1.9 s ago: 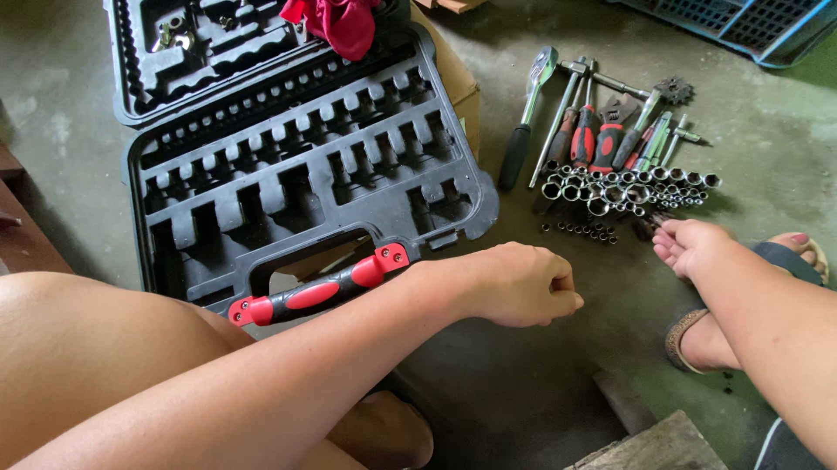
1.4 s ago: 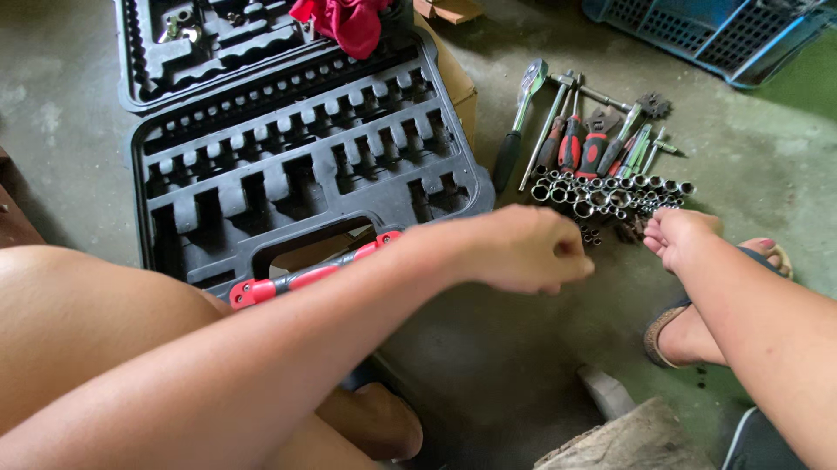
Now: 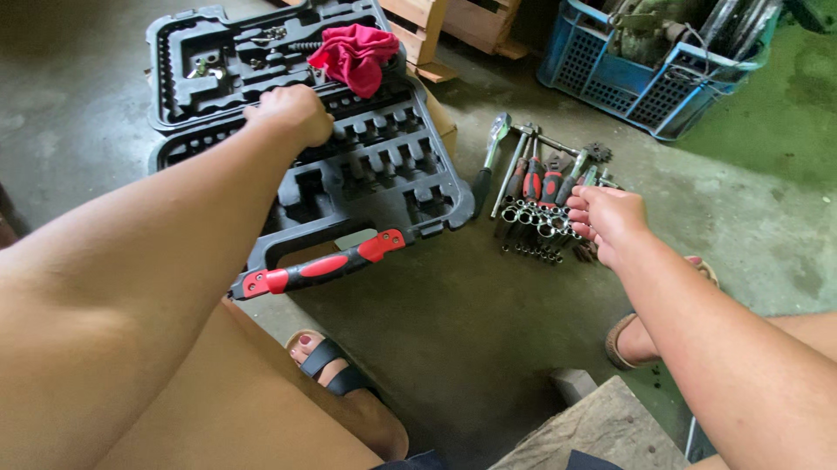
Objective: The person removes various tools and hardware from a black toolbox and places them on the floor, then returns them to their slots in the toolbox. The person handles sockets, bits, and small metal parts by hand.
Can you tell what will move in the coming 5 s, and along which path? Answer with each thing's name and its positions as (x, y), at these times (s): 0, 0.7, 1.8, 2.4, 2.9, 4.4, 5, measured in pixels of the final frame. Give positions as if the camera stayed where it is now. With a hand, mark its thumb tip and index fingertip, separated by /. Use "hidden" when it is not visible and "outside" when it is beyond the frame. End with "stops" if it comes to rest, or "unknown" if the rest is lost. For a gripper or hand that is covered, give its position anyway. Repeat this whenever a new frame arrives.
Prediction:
black toolbox with red handle: (290, 115) (290, 115) (290, 115) (290, 115) (290, 115) (304, 98) (318, 99)
brown cardboard box: (442, 127) (442, 127) (442, 127) (442, 127) (442, 127) (449, 112) (452, 107)
dark screwdriver bit: hidden (393, 132) hidden (580, 263) (573, 267) hidden hidden
left hand: (328, 125)/(304, 112) (395, 144)/(392, 128) (522, 197)/(526, 195) (534, 226)/(538, 227) (533, 235)/(532, 236) (425, 238)/(421, 160) (431, 231)/(428, 159)
right hand: (579, 191)/(574, 193) (556, 179)/(551, 181) (587, 237)/(579, 237) (578, 269)/(578, 266) (575, 273)/(576, 265) (463, 140)/(460, 132) (447, 99)/(448, 104)

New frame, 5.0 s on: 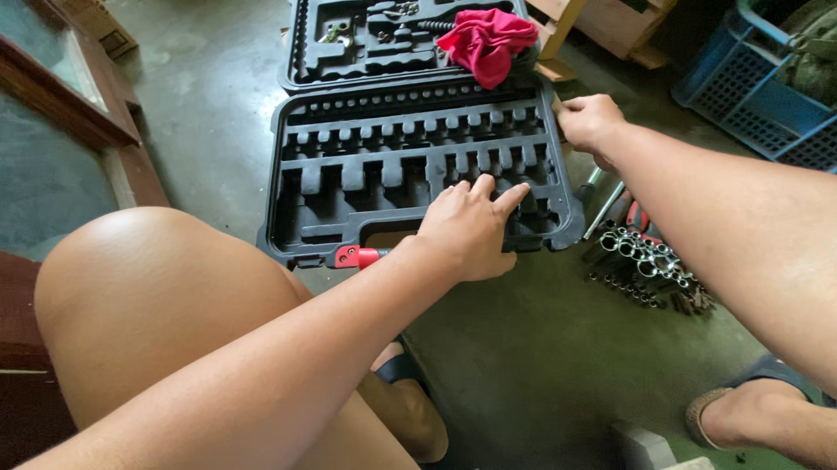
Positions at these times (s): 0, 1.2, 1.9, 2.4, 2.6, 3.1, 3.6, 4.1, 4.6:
black toolbox with red handle: (412, 94) (407, 97) (384, 97) (391, 96) (392, 90) (383, 94) (384, 83) (384, 83) (382, 97)
brown cardboard box: (557, 120) (488, 203) (491, 189) (495, 208) (486, 216) (463, 232) (427, 237) (415, 241) (490, 250)
left hand: (510, 263)/(522, 182) (346, 264)/(407, 205) (474, 224)/(437, 136) (462, 216)/(447, 144) (464, 242)/(440, 146) (394, 251)/(394, 153) (331, 233)/(336, 134) (319, 194)/(313, 140) (443, 132)/(456, 130)
right hand: (551, 108)/(551, 113) (507, 183)/(521, 188) (479, 191)/(477, 187) (548, 137)/(518, 104) (541, 145)/(520, 110) (493, 166)/(490, 140) (447, 184)/(455, 162) (431, 188)/(439, 173) (553, 181)/(548, 175)

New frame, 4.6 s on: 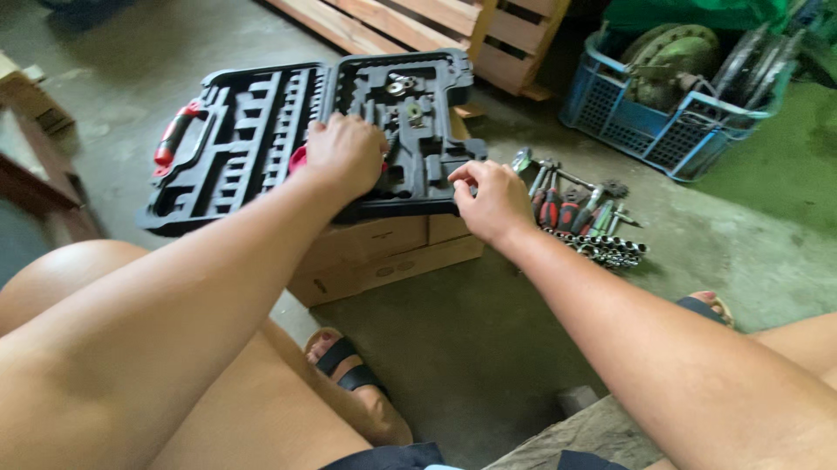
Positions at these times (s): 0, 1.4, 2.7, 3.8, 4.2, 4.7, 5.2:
brown cardboard box: (382, 255) (382, 255) (382, 255) (382, 255) (412, 249) (392, 271) (382, 306)
black ribbed rod: hidden (508, 168) (638, 237) hidden hidden (613, 225) (613, 225)
left hand: (371, 156)/(382, 155) (501, 169)/(496, 153) (561, 242)/(560, 240) (471, 227)/(475, 183) (444, 222)/(472, 206) (440, 269)/(445, 247) (417, 321)/(415, 293)
right hand: (459, 184)/(456, 180) (525, 161)/(520, 157) (644, 240)/(649, 243) (497, 142)/(496, 157) (479, 156)/(483, 166) (478, 192)/(482, 202) (460, 234)/(470, 246)

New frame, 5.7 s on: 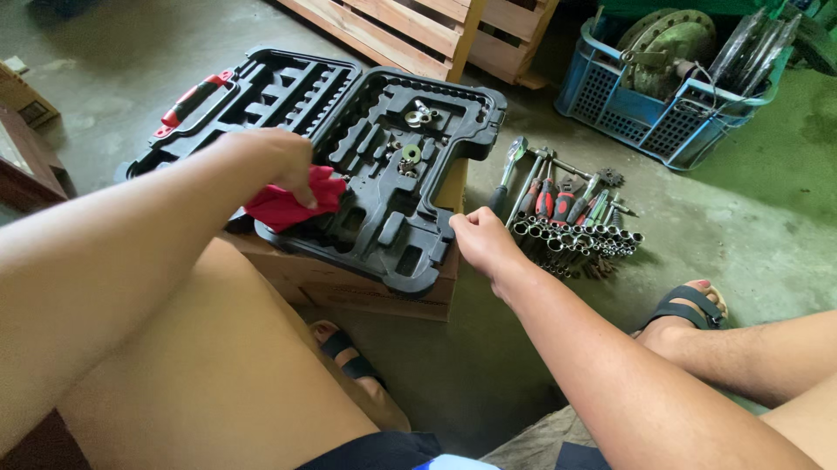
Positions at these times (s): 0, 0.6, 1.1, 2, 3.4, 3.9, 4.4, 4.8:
red cloth: (290, 198) (241, 183) stops
rusty screwdriver bit: hidden (331, 175) (331, 175) (364, 150) (596, 297) (592, 285) hidden hidden
left hand: (309, 210)/(301, 170) (254, 180)/(226, 153) (326, 168)/(312, 158) (367, 157)/(347, 140) (485, 194)/(480, 193) (484, 195)/(479, 198) (453, 185)/(453, 188) (400, 168)/(396, 162)
right hand: (453, 219)/(461, 230) (452, 220)/(460, 230) (450, 220)/(460, 230) (451, 217)/(461, 211) (600, 289)/(595, 288) (603, 294)/(595, 292) (589, 269)/(580, 268) (569, 231)/(564, 229)

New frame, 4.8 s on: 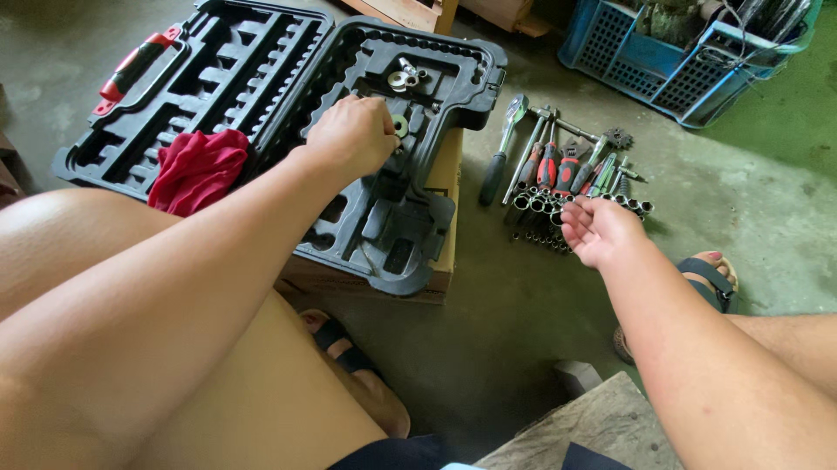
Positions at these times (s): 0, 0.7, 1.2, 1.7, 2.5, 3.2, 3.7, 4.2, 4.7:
tiny dark metal bit: hidden (477, 152) (500, 167) (605, 200) (630, 245) hidden hidden hidden hidden
flat metal washer: (399, 125) (399, 125) (399, 125) (399, 125) (399, 125) (398, 126) (397, 126) (411, 118) (436, 113)
left hand: (393, 143)/(388, 135) (469, 162)/(460, 152) (495, 165)/(487, 161) (518, 163)/(515, 161) (513, 152)/(511, 151) (480, 150)/(474, 153) (396, 128)/(389, 110) (407, 108)/(398, 108) (433, 106)/(429, 114)
right hand: (584, 203)/(578, 201) (491, 161)/(478, 144) (507, 176)/(505, 169) (604, 204)/(611, 199) (625, 248)/(633, 242) (599, 243)/(604, 239) (566, 222)/(570, 215) (532, 166)/(530, 156) (443, 118)/(448, 117)

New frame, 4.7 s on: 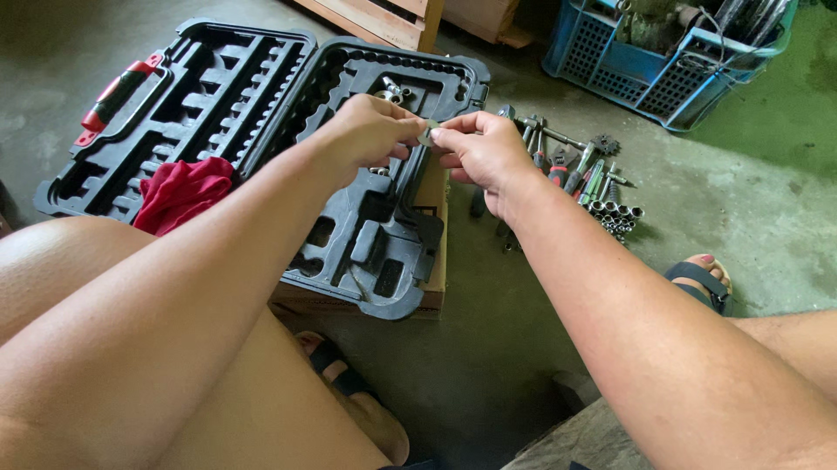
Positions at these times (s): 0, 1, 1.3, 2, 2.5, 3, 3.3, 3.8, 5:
flat metal washer: (428, 132) (475, 135) (480, 138) (482, 139) (484, 151) (487, 146) stops
small metal nut: hidden hidden (381, 108) (464, 103) (480, 153) hidden hidden hidden hidden
small chrome socket: hidden hidden hidden hidden hidden hidden hidden (371, 99) (433, 123)
left hand: (425, 125)/(420, 132) (373, 108)/(382, 99) (384, 112)/(375, 104) (455, 104)/(448, 100) (482, 149)/(469, 143) (483, 156)/(481, 151) (396, 92)/(395, 88) (369, 110)/(379, 94) (448, 114)/(443, 110)
right hand: (435, 136)/(440, 135) (482, 134)/(482, 131) (487, 135)/(486, 133) (497, 130)/(493, 133) (499, 143)/(490, 142) (497, 141)/(490, 138) (503, 141)/(498, 136) (508, 144)/(501, 144) (506, 139)/(505, 142)

